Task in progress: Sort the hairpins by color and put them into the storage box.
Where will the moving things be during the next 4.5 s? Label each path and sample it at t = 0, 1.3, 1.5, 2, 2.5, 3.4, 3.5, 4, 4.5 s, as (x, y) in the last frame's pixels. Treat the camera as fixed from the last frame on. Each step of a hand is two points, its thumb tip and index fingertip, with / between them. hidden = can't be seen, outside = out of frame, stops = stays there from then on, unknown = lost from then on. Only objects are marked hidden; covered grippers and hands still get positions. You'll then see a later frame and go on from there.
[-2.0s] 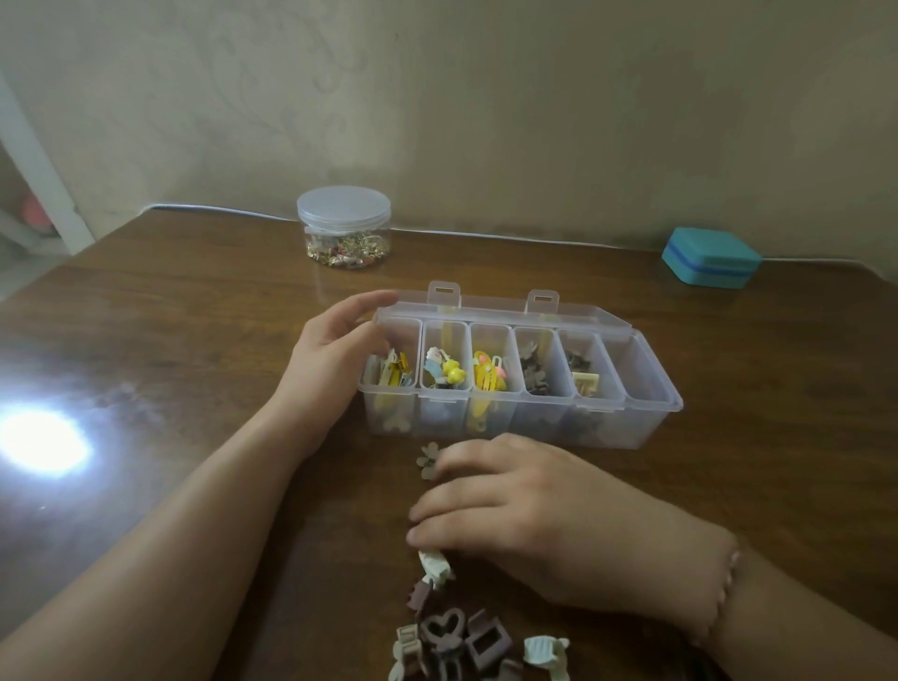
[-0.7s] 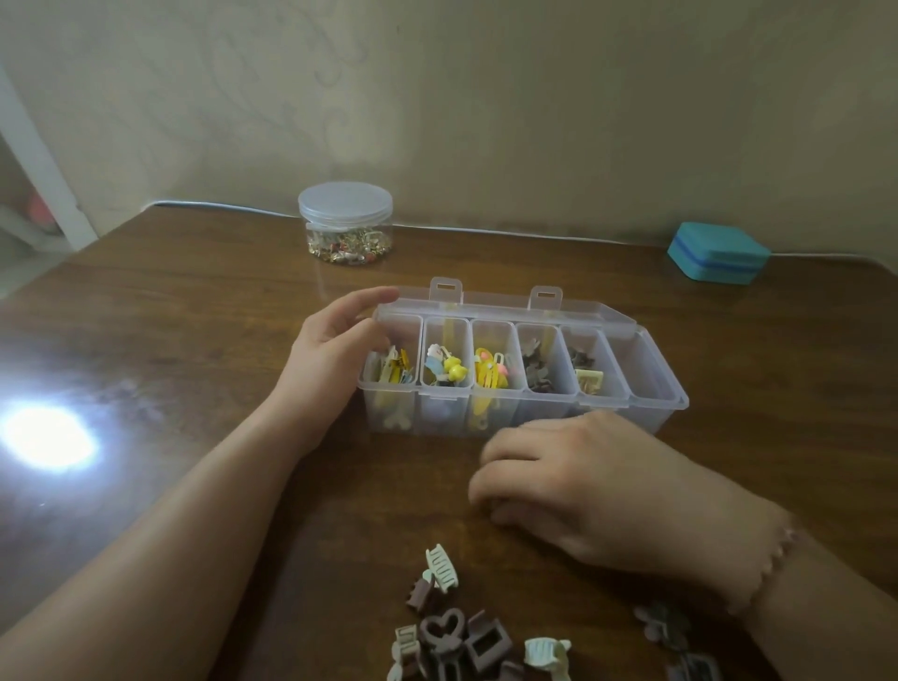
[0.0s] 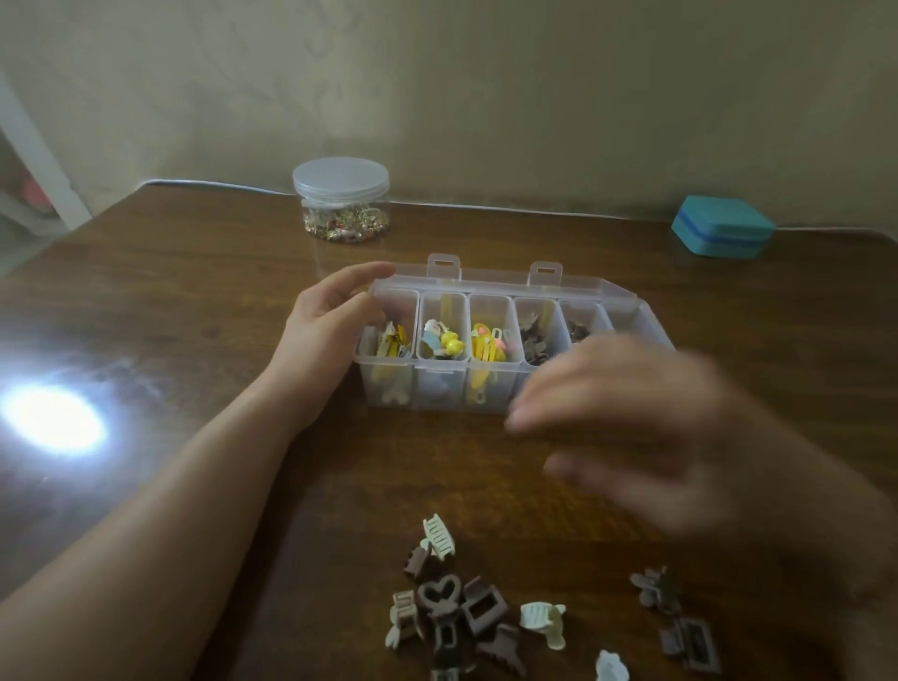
small brown hair clip: (417, 562) (417, 562) (453, 544) (581, 357) hidden hidden hidden hidden hidden
brown square hair clip: (483, 605) (483, 605) (483, 605) (483, 605) (483, 605) (641, 318) hidden hidden hidden
brown claw hair clip: (502, 649) (502, 649) (502, 649) (502, 649) (502, 649) (502, 649) (502, 649) (546, 480) hidden
right hand: (545, 452)/(503, 409) (482, 536)/(420, 522) (474, 537)/(433, 512) (583, 386)/(559, 341) (501, 522)/(466, 466) (624, 336)/(625, 310) (610, 343)/(613, 339) (522, 495)/(502, 468) (631, 316)/(626, 306)

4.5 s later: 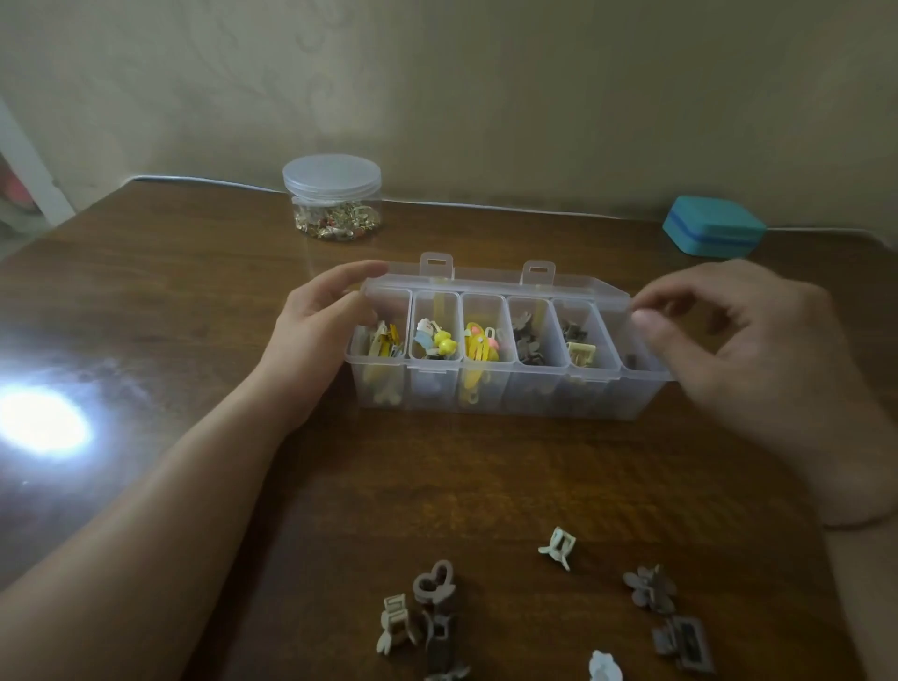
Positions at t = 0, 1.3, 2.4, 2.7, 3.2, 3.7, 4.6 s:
brown rectangular hair clip: (683, 642) (683, 642) (683, 642) (683, 642) (683, 642) (723, 408) hidden
small white hair clip: (605, 667) (605, 667) (598, 675) (531, 489) (482, 332) stops
right hand: (624, 316)/(619, 306) (615, 606)/(589, 546) outside (532, 483)/(526, 482) (566, 322)/(551, 313) (732, 346)/(725, 332) (442, 590)/(413, 571)

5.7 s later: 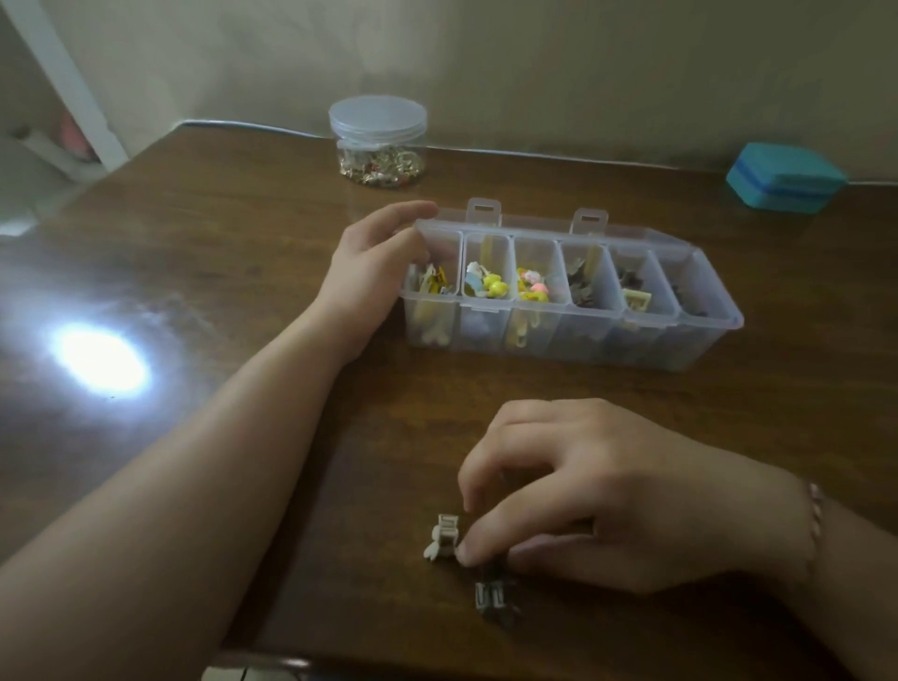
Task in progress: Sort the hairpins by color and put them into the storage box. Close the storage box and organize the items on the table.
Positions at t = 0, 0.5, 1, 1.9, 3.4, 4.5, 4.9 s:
dark brown arched hair clip: (490, 557) (525, 470) hidden hidden hidden hidden hidden
taupe flower claw clip: (495, 598) (495, 598) (495, 598) (511, 613) hidden (604, 231) (604, 231)
clear storage box with yellow handle: (563, 300) (563, 300) (563, 300) (563, 300) (563, 300) (561, 271) (554, 274)
left hand: (418, 256)/(440, 213) (422, 259)/(450, 214) (420, 260)/(447, 212) (424, 256)/(446, 215) (422, 260)/(450, 213) (411, 194)/(437, 153) (376, 171)/(445, 194)
right hand: (500, 549)/(460, 542) (573, 443)/(540, 410) (590, 381)/(562, 364) (485, 636)/(460, 586) (599, 260)/(596, 232) (839, 169)/(738, 180) (890, 158)/(721, 173)

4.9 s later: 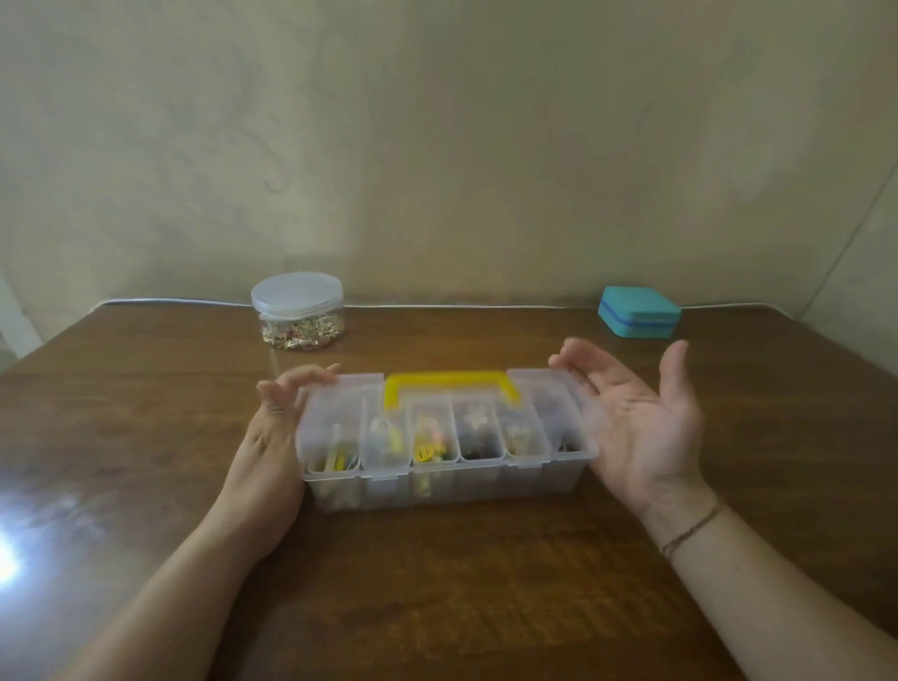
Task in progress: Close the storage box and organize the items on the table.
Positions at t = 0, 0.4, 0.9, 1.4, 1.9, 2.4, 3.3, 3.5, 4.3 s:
clear storage box with yellow handle: (449, 440) (453, 439) (448, 423) (452, 373) (447, 290) stops
round clear jar of beads: (299, 312) (299, 312) (299, 312) (299, 312) (299, 312) (310, 300) (412, 251) stops
left hand: (281, 371)/(350, 374) (381, 484)/(371, 408) (392, 470)/(367, 397) (383, 394)/(347, 346) (393, 291)/(380, 275) (342, 313)/(302, 280) (436, 269)/(383, 230) (480, 402)/(457, 389) (482, 396)/(470, 383)
right hand: (667, 336)/(565, 345) (536, 460)/(537, 418) (510, 458)/(526, 414) (532, 390)/(553, 341) (502, 296)/(514, 279) (529, 333)/(553, 294) (532, 323)/(539, 306) (544, 316)/(547, 306) (608, 317)/(647, 295)

